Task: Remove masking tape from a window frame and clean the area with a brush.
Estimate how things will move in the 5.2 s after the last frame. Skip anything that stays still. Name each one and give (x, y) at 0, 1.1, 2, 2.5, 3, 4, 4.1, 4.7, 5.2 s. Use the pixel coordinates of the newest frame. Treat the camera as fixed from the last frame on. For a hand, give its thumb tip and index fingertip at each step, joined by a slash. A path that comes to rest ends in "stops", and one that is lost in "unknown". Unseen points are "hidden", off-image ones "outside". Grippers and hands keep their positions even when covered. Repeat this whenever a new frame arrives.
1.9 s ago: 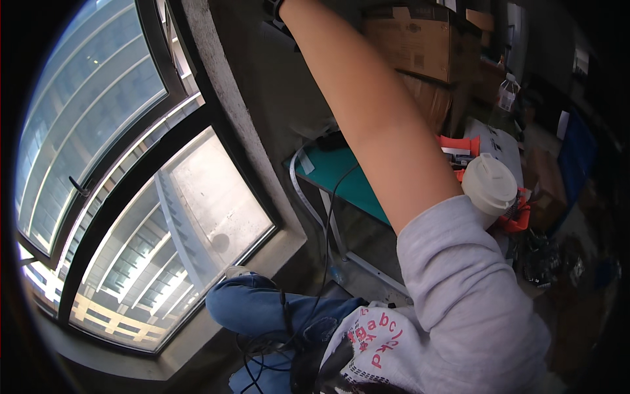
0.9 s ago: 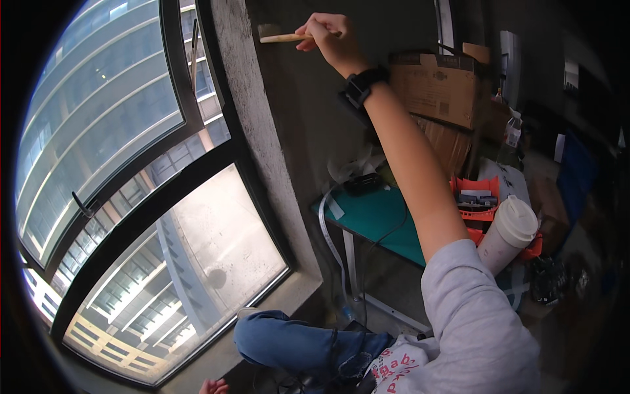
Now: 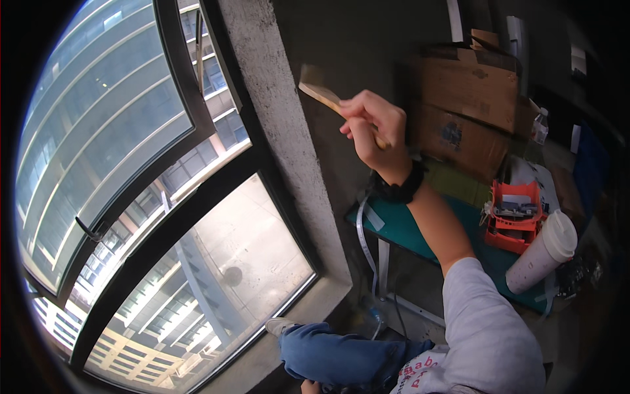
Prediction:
flat wooden brush: (328, 98) (340, 131) (345, 143) (344, 184) (294, 195) (317, 226) (317, 228) (292, 223) (318, 234)
left hand: (317, 377)/(314, 378) (318, 383)/(316, 384) (329, 373)/(325, 374) (331, 378)/(328, 379) (330, 376)/(328, 377) (332, 381)/(329, 379) stops
right hand: (355, 116)/(349, 119) (361, 140)/(355, 142) (369, 146)/(364, 158) (351, 185)/(361, 196) (302, 222)/(307, 222) (288, 262)/(307, 261) (288, 264)/(308, 263) (292, 254)/(302, 251) (309, 272)/(315, 269)

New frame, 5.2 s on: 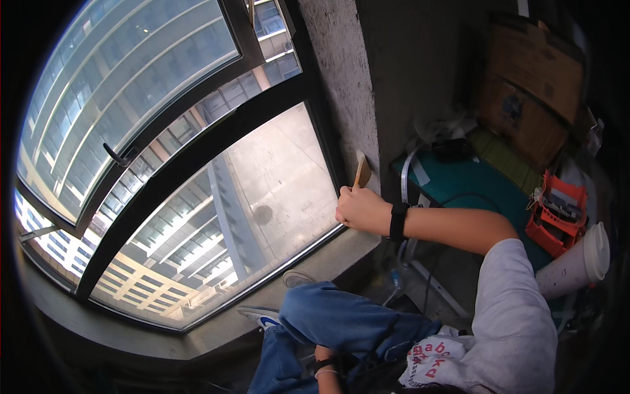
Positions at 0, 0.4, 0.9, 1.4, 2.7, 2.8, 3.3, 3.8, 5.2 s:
flat wooden brush: (361, 175) (331, 172) (371, 188) (357, 171) (374, 217) (353, 210) (375, 220) (348, 189) (366, 234)
right hand: (343, 214)/(350, 212) (330, 213)/(339, 211) (349, 236)/(355, 229) (349, 213)/(350, 207) (351, 251)/(354, 244) (346, 251)/(348, 243) (347, 248)/(348, 244) (341, 221)/(341, 207) (366, 252)/(369, 249)

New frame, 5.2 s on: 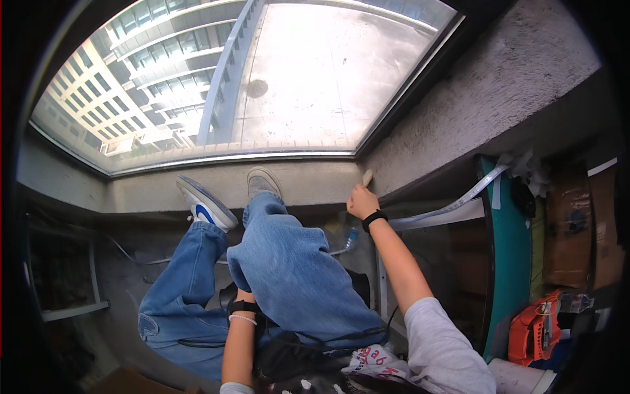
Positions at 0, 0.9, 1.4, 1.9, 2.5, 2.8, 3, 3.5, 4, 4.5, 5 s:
flat wooden brush: (365, 182) (375, 166) (376, 195) (359, 161) (382, 194) (371, 161) (386, 150) (403, 202) (403, 150) (397, 173) (419, 170)
right hand: (352, 199)/(356, 199) (360, 186)/(363, 182) (351, 221)/(358, 215) (349, 190)/(351, 185) (348, 211)/(356, 209) (347, 193)/(354, 185) (361, 177)/(369, 167) (368, 214)/(376, 213) (379, 175)/(384, 170) (376, 208)/(381, 207) (397, 202)/(400, 203)

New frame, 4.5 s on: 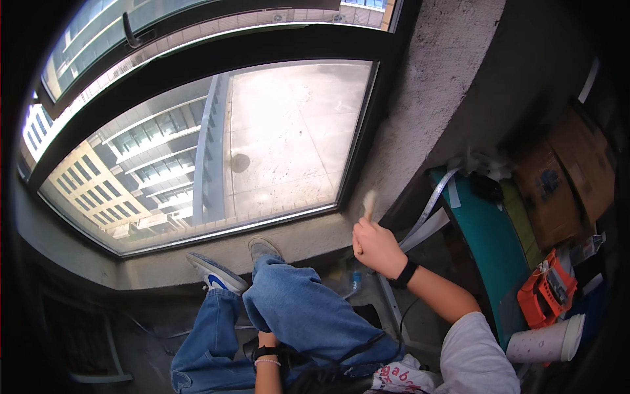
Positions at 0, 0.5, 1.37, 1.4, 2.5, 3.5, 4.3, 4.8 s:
flat wooden brush: (368, 211) (387, 202) (407, 209) (406, 209) (402, 222) (426, 252) (419, 244) (376, 224)
right hand: (359, 244)/(363, 242) (376, 234)/(379, 234) (406, 241)/(407, 224) (406, 241)/(406, 225) (401, 247)/(403, 232) (418, 292)/(419, 286) (412, 276)/(414, 275) (384, 255)/(383, 246)

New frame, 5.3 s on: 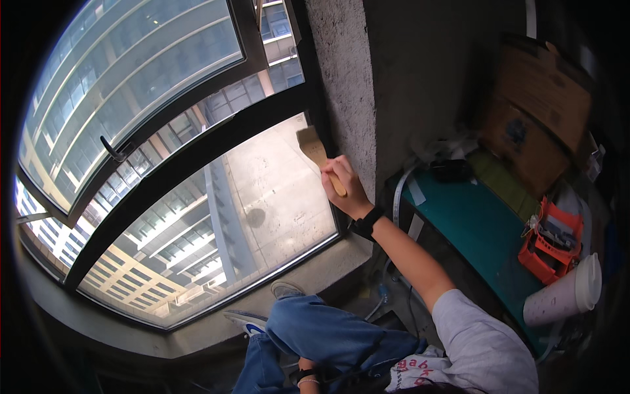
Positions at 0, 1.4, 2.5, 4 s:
flat wooden brush: (319, 158) (335, 207) (455, 202) (460, 202)
left hand: (317, 349)/(316, 350) (319, 348)/(319, 348) (310, 342)/(308, 342) (148, 183)/(147, 181)
right hand: (325, 175)/(327, 171) (336, 224)/(336, 222) (422, 234)/(441, 209) (326, 312)/(319, 303)

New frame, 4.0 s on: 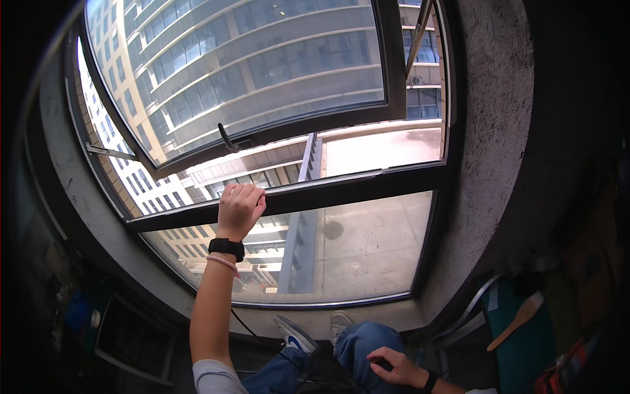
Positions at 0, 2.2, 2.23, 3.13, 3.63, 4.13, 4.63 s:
left hand: (262, 198)/(261, 195) (265, 213)/(259, 203) (264, 210)/(260, 201) (265, 190)/(265, 191) (286, 201)/(269, 187) (265, 198)/(269, 191) (275, 217)/(275, 209)
right hand: (372, 366)/(370, 357) (345, 358)/(343, 347) (345, 354)/(344, 346) (362, 365)/(363, 356) outside/(400, 389) (386, 381)/(388, 369) (311, 293)/(308, 285)

